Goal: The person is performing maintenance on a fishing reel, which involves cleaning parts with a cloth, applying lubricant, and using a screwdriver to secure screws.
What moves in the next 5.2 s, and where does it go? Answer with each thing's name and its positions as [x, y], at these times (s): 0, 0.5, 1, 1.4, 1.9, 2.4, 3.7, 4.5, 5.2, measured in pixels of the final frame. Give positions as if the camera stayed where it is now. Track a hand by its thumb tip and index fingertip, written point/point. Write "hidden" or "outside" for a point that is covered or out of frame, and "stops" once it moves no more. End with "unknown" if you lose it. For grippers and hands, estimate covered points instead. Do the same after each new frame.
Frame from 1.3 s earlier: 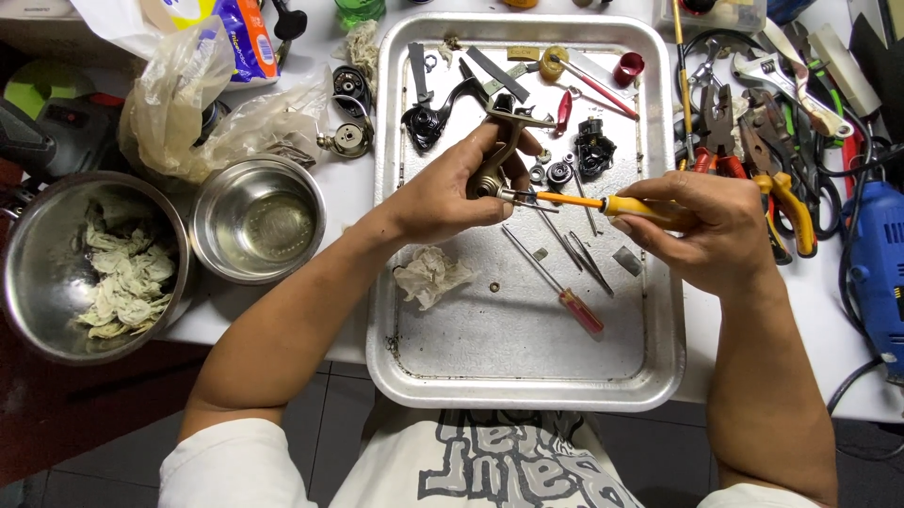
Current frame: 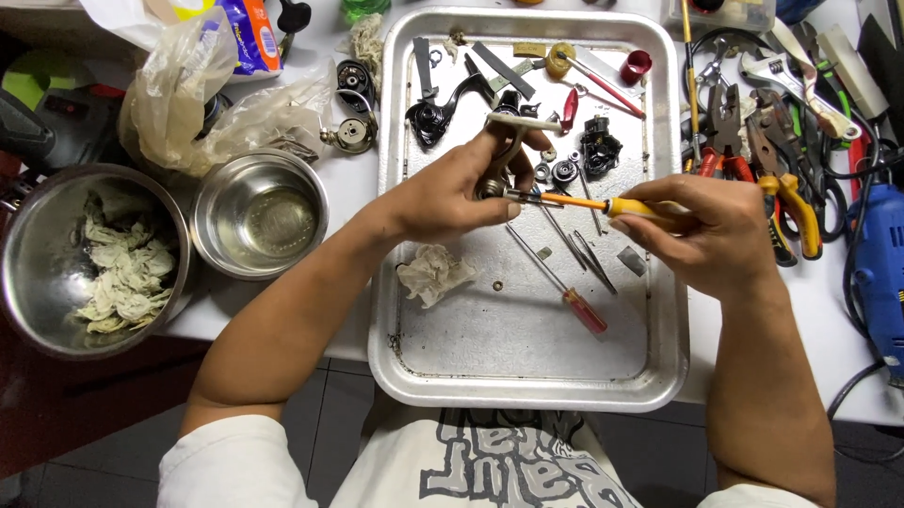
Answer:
metal fishing reel body: [501, 164] [503, 159] [504, 159] [505, 163] [503, 156] [505, 153] [498, 187] [510, 167] [541, 210]
yellow-handled screwdriver with orange shaft: [612, 206] [612, 215] [612, 215] [613, 217] [608, 218] [607, 217] [598, 216] [549, 271] [560, 270]
left hand: [519, 211]/[548, 152] [513, 197]/[542, 145] [514, 196]/[543, 145] [517, 197]/[548, 149] [520, 195]/[542, 142] [521, 198]/[539, 152] [495, 204]/[552, 168] [500, 197]/[538, 150] [561, 257]/[583, 198]
right hand: [613, 231]/[626, 204] [611, 236]/[631, 207] [610, 234]/[631, 207] [613, 231]/[630, 204] [604, 236]/[621, 211] [604, 241]/[620, 213] [589, 227]/[599, 211] [552, 284]/[555, 262] [572, 252]/[569, 243]

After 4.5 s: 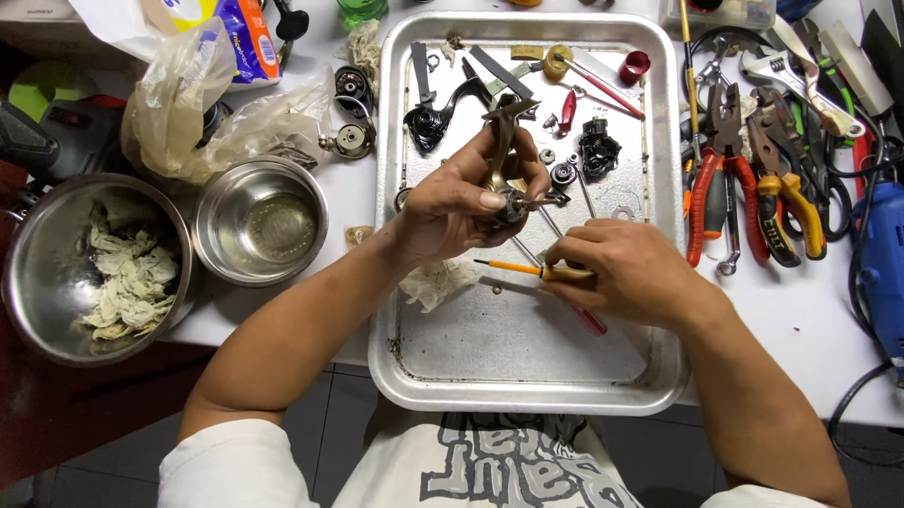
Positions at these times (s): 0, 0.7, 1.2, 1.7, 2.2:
metal fishing reel body: [503, 172] [537, 214] [539, 224] [564, 255] [539, 222]
left hand: [493, 202]/[531, 155] [556, 261]/[578, 201] [555, 263]/[575, 213] [540, 258]/[592, 248] [553, 258]/[570, 206]
right hand: [550, 287]/[552, 265] [569, 255]/[565, 246] [572, 255]/[565, 256] [567, 240]/[565, 278] [566, 257]/[564, 251]

